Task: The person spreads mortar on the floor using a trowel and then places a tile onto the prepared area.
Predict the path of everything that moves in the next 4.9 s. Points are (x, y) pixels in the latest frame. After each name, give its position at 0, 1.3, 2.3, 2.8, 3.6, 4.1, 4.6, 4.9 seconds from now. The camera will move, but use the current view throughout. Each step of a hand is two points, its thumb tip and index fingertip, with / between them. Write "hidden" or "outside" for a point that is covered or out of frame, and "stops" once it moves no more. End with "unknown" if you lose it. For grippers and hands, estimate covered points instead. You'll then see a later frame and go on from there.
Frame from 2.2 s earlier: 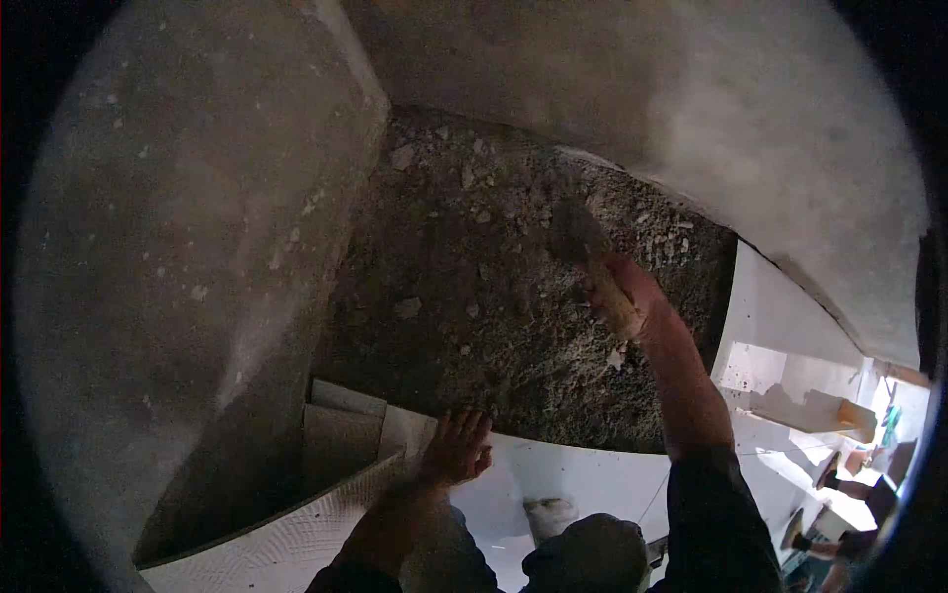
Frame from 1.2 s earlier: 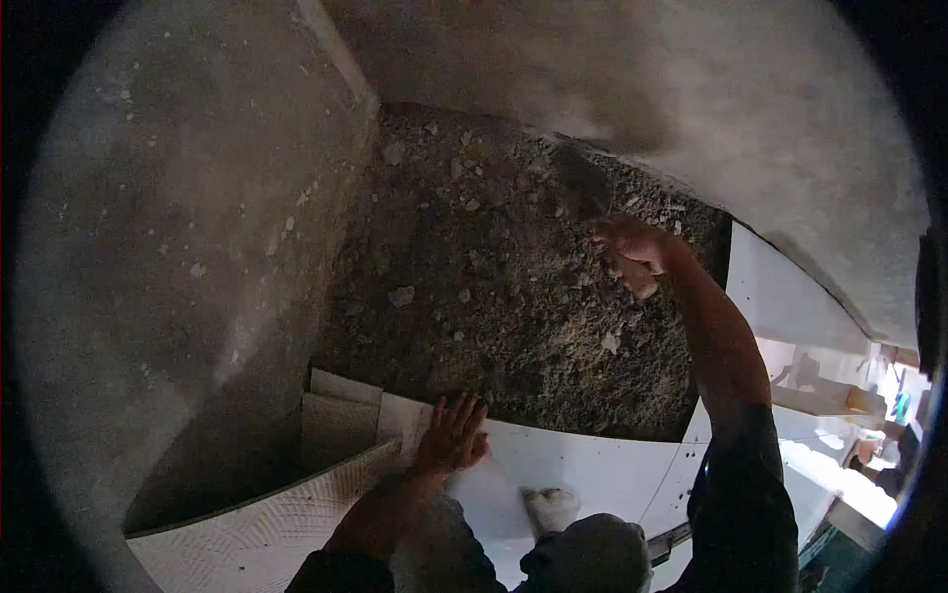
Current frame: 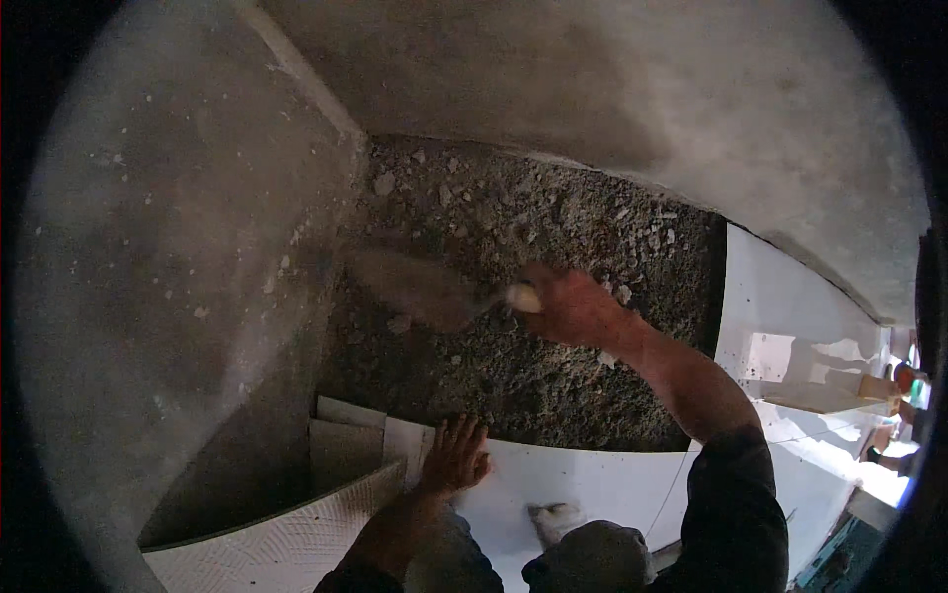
metal trowel with wooden handle: (441, 294) (594, 268) (649, 235) (621, 230) (557, 192) (525, 236) (474, 251) (468, 188)
right hand: (522, 318)/(526, 275) (606, 336)/(606, 317) (591, 250)/(605, 247) (586, 254)/(589, 263) (569, 238)/(574, 199) (579, 259)/(572, 231) (535, 267)/(518, 230) (519, 233)/(518, 199)

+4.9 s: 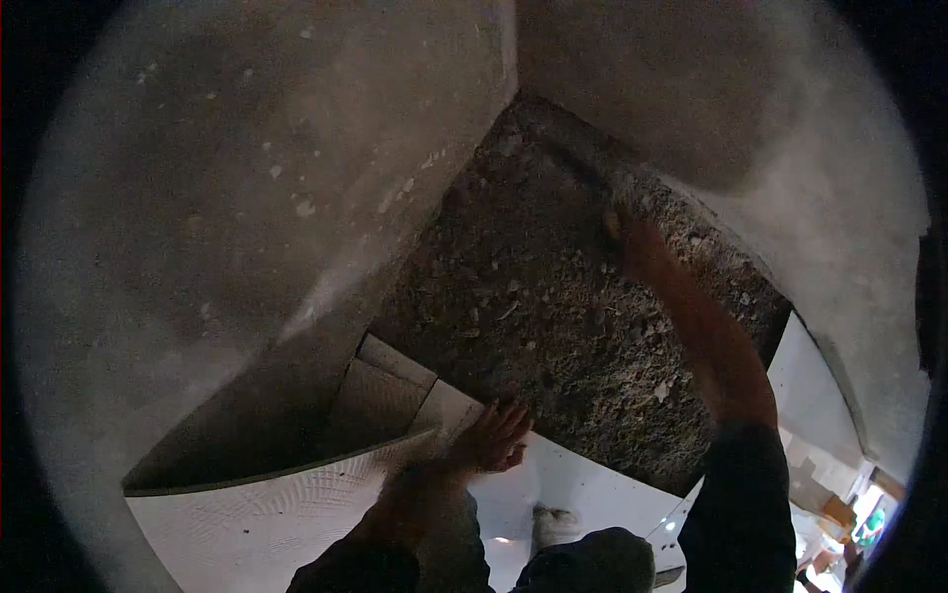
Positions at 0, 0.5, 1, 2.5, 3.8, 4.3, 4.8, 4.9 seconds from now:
metal trowel with wooden handle: (588, 181) (559, 234) (568, 212) (622, 472) (597, 463) (591, 451) (602, 455) (600, 457)
left hand: (524, 446)/(531, 416) (521, 447)/(526, 417) (521, 448)/(527, 416) (512, 435)/(510, 405) (525, 454)/(520, 422) stops
right hand: (621, 243)/(631, 211) (604, 271)/(607, 243) (605, 253)/(606, 220) (634, 519)/(648, 506) (614, 511)/(625, 496) (605, 508)/(611, 487) (623, 516)/(627, 498) (619, 517)/(624, 501)

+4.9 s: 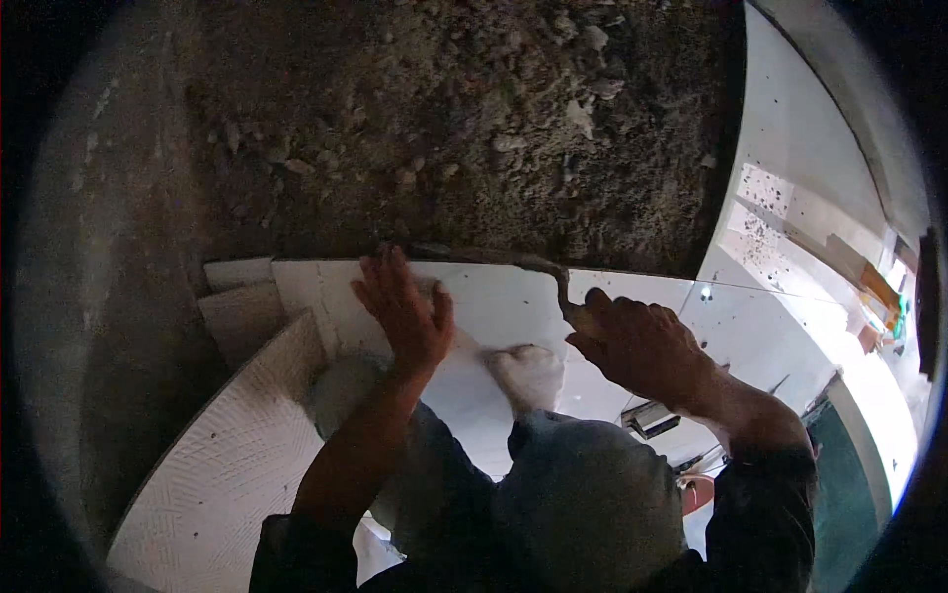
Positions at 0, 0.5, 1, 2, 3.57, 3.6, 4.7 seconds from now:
metal trowel with wooden handle: (524, 259) (602, 258) (582, 258) (568, 256) (717, 301) (709, 295) (617, 279)
right hand: (591, 344)/(593, 314) (653, 342)/(664, 316) (633, 338)/(647, 310) (616, 334)/(625, 305) (742, 378)/(741, 383) (741, 379)/(739, 385) (699, 383)/(697, 386)

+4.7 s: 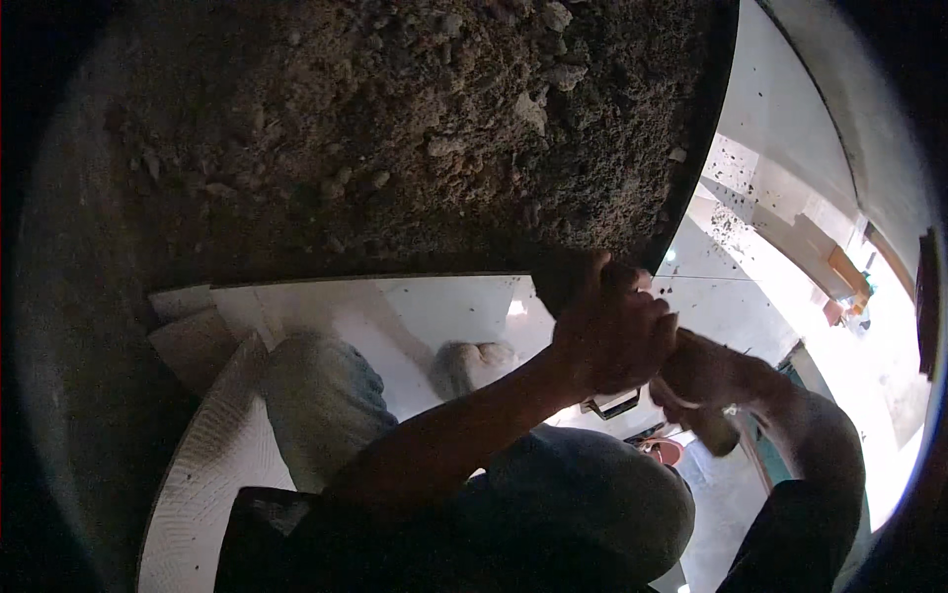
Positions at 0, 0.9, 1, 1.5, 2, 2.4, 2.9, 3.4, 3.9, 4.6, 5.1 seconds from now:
metal trowel with wooden handle: (570, 282) (594, 283) (584, 280) (573, 280) (572, 284) (541, 288) (553, 282) (533, 290) (576, 279) (558, 276) (544, 272)
left hand: (672, 350)/(665, 329) (683, 332)/(666, 317) (682, 334)/(662, 321) (678, 310)/(660, 297) (683, 323)/(665, 301) (662, 334)/(642, 319) (667, 317)/(638, 312) (653, 338)/(627, 323) (669, 311)/(645, 312) (656, 312)/(641, 307) (658, 319)/(633, 315)
right hand: (655, 392)/(654, 393) (660, 375)/(667, 382) (664, 376)/(675, 384) (659, 359)/(669, 370) (662, 363)/(676, 376) (651, 372)/(667, 386) (645, 354)/(663, 378) (636, 386)/(635, 387) (666, 361)/(671, 368) (647, 353)/(665, 364) (633, 363)/(659, 380)

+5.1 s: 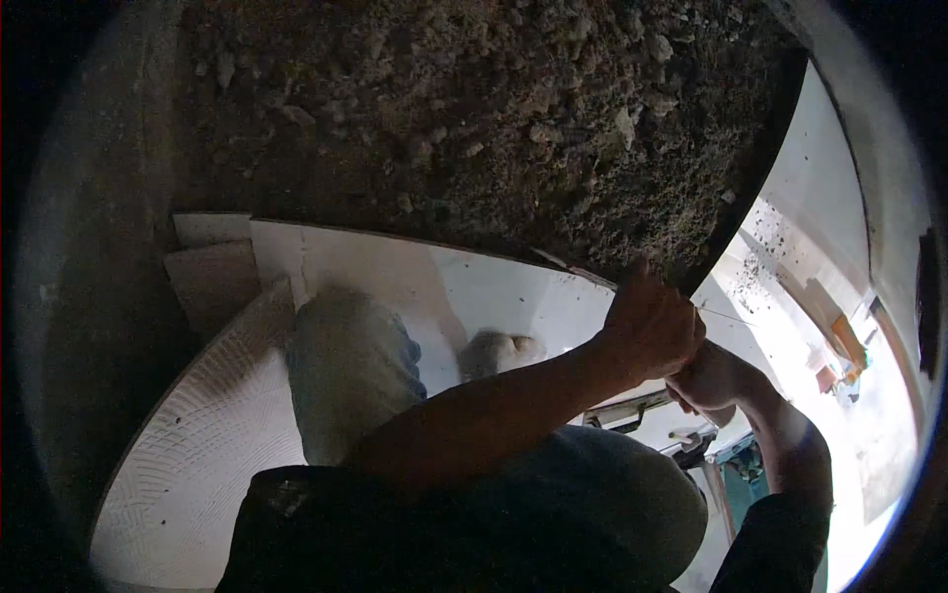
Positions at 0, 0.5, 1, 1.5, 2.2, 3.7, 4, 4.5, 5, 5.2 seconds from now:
metal trowel with wooden handle: (591, 276) (597, 277) (562, 277) (415, 233) (542, 129) (474, 241) (452, 210) (399, 215) (307, 165) (287, 196)
left hand: (690, 336)/(667, 329) (692, 332)/(671, 326) (672, 352)/(660, 326) (395, 256)/(364, 202) (326, 55)/(260, 54) (357, 330)/(347, 294) (352, 331)/(338, 295) stops
right hand: (659, 375)/(679, 394) (670, 373)/(689, 392) (653, 375)/(660, 366) (450, 290)/(454, 261) (565, 204)/(573, 178) (520, 297)/(518, 275) (518, 256)/(522, 247) (459, 281)/(461, 252) (370, 226)/(389, 202) (349, 242)/(375, 223)

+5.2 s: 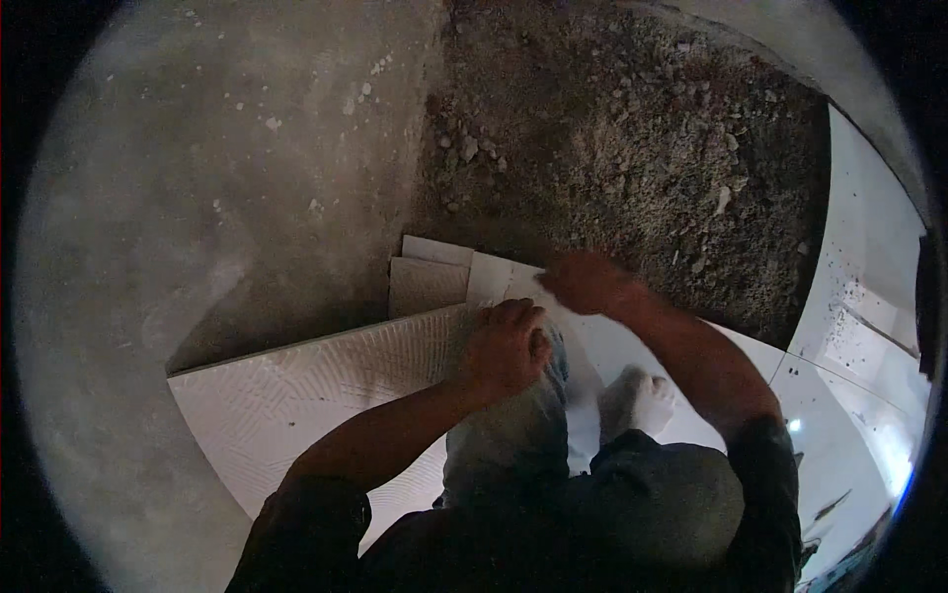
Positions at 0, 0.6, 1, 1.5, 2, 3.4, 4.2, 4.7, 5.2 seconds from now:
metal trowel with wooden handle: (511, 240) (504, 228) (544, 231) (579, 200) (659, 228) (677, 231) (669, 286) (670, 279) (671, 277)
narrow white tile strip: (437, 251) (437, 251) (437, 251) (437, 251) (437, 251) (437, 251) (465, 259) (459, 263) (456, 271)
left hand: (541, 338)/(539, 308) (530, 337)/(530, 309) (529, 334)/(528, 307) (522, 331)/(519, 302) (516, 326)/(514, 300) (516, 329)/(514, 303) (464, 256)/(463, 255) (458, 256)/(462, 253) (444, 268)/(458, 265)
right hand: (550, 279)/(567, 274) (541, 260)/(552, 258) (584, 266)/(605, 260) (612, 257)/(634, 254) (677, 278)/(695, 279) (696, 295)/(702, 275) (674, 339)/(683, 339) stops

